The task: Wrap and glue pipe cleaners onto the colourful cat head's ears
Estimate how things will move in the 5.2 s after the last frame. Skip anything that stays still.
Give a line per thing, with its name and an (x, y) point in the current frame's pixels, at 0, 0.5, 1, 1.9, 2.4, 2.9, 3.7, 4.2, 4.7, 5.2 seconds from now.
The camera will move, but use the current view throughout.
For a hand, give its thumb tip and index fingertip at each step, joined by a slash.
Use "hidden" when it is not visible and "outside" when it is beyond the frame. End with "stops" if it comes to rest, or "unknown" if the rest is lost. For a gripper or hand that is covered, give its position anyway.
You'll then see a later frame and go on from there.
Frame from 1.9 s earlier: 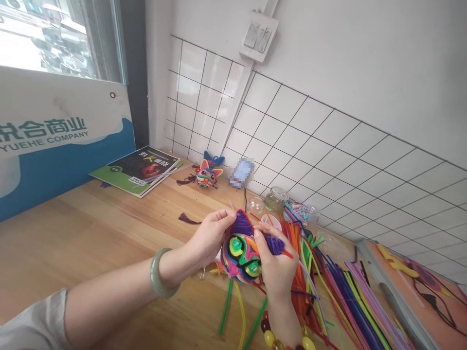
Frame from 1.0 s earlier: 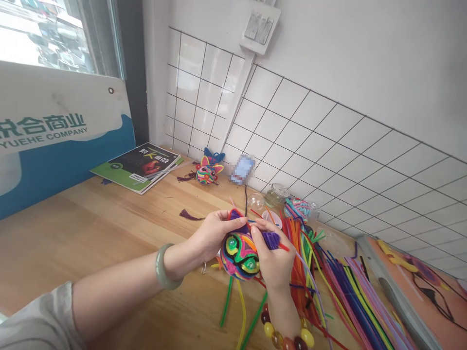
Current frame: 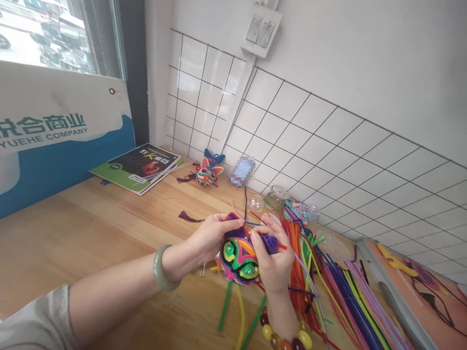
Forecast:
colourful pipe-cleaner cat head: (242, 257) (241, 256) (241, 257) (244, 257) (245, 254) (254, 248) (247, 255) (247, 263) (246, 264) (245, 256)
red pipe cleaner: (250, 230) (248, 233) (247, 232) (249, 232) (245, 222) (252, 217) (255, 219) (258, 229) stops
left hand: (247, 222)/(245, 227) (247, 223)/(244, 226) (247, 223)/(245, 228) (246, 225)/(245, 228) (246, 223)/(245, 227) (248, 224)/(256, 230) (261, 265)/(267, 242) (263, 277)/(271, 255) (262, 278)/(269, 252) (258, 276)/(265, 243)
right hand: (256, 233)/(256, 228) (256, 232)/(260, 222) (259, 232)/(264, 218) (261, 228)/(265, 217) (258, 225)/(261, 215) (265, 226)/(263, 217) (262, 236)/(263, 230) (261, 246)/(256, 235) (259, 242)/(253, 237) (258, 239)/(251, 241)

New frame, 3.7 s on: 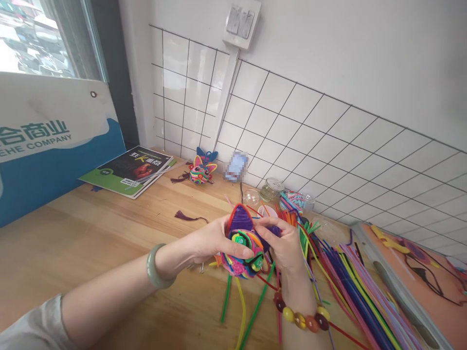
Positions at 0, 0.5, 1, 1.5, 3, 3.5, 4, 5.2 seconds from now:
colourful pipe-cleaner cat head: (242, 248) (242, 256) (242, 256) (241, 249) (199, 232) (198, 236) stops
red pipe cleaner: (247, 212) (251, 222) (250, 221) (249, 220) (207, 211) (206, 213) stops
left hand: (254, 255)/(260, 233) (256, 267)/(264, 246) (256, 268)/(263, 243) (253, 266)/(260, 235) (199, 217)/(205, 214) (200, 215)/(203, 217) stops
right hand: (256, 227)/(257, 222) (255, 238)/(251, 227) (253, 234)/(247, 230) (252, 231)/(245, 234) (211, 220)/(206, 218) (209, 223)/(204, 220) (209, 224)/(204, 221) (208, 225)/(202, 216)

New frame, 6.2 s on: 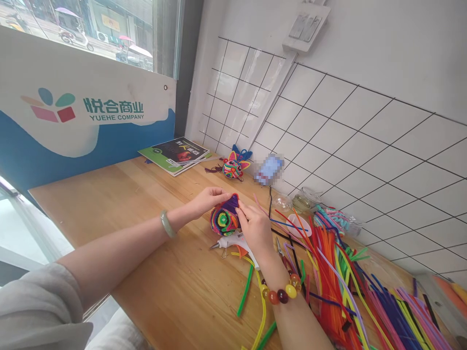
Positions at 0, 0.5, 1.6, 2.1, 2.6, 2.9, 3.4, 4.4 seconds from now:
left hand: (233, 196)/(233, 202) (234, 197)/(233, 202) (235, 204)/(235, 201) (234, 199)/(234, 203) (235, 202)/(231, 206) (234, 201)/(230, 205) (234, 201)/(231, 204) (235, 211)/(236, 205)
right hand: (240, 210)/(235, 201) (238, 211)/(234, 201) (238, 210)/(235, 202) (238, 211)/(234, 201) (237, 211)/(230, 206) (238, 212)/(232, 207) (236, 215)/(231, 211) (248, 223)/(244, 210)

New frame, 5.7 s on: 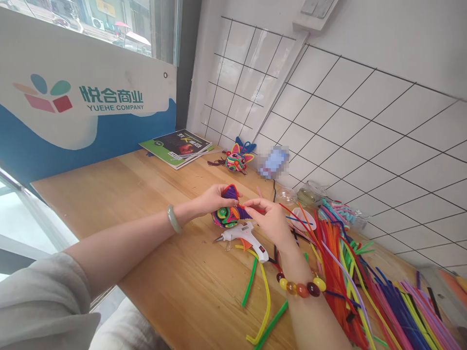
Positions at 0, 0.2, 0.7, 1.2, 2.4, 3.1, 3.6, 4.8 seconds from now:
right hand: (247, 208)/(244, 206) (245, 208)/(240, 206) (246, 208)/(239, 205) (246, 207)/(240, 204) (246, 208)/(240, 204) (246, 208)/(241, 203) (247, 208)/(241, 202) (245, 209)/(241, 197)

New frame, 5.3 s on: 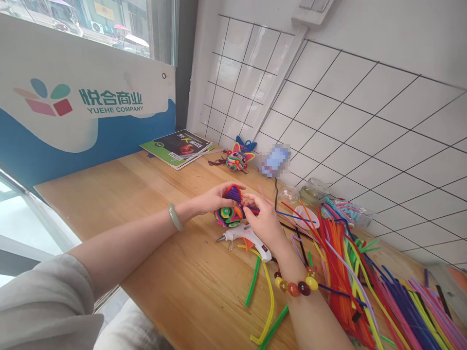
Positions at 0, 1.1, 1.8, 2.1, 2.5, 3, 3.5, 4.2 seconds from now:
left hand: (239, 206)/(246, 190) (238, 206)/(245, 191) (239, 206)/(245, 192) (239, 196)/(241, 194) (236, 189)/(239, 197) (237, 189)/(240, 197) (238, 191)/(241, 196) (240, 196)/(240, 199)

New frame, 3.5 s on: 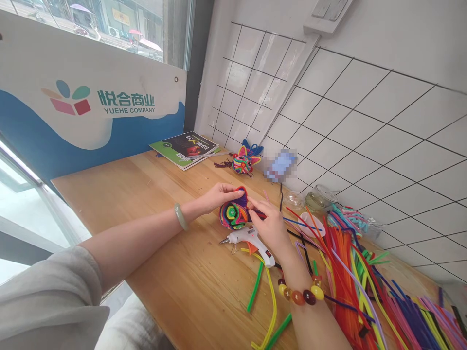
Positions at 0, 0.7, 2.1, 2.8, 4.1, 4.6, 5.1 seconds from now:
white hot glue gun: (248, 237) (248, 237) (248, 237) (248, 237) (248, 237) (245, 235) (282, 228)
right hand: (252, 211)/(244, 197) (252, 210)/(247, 198) (251, 212)/(243, 207) (269, 212)/(264, 208) (280, 205)/(280, 202) (251, 241)/(251, 247) (285, 235)/(279, 241)

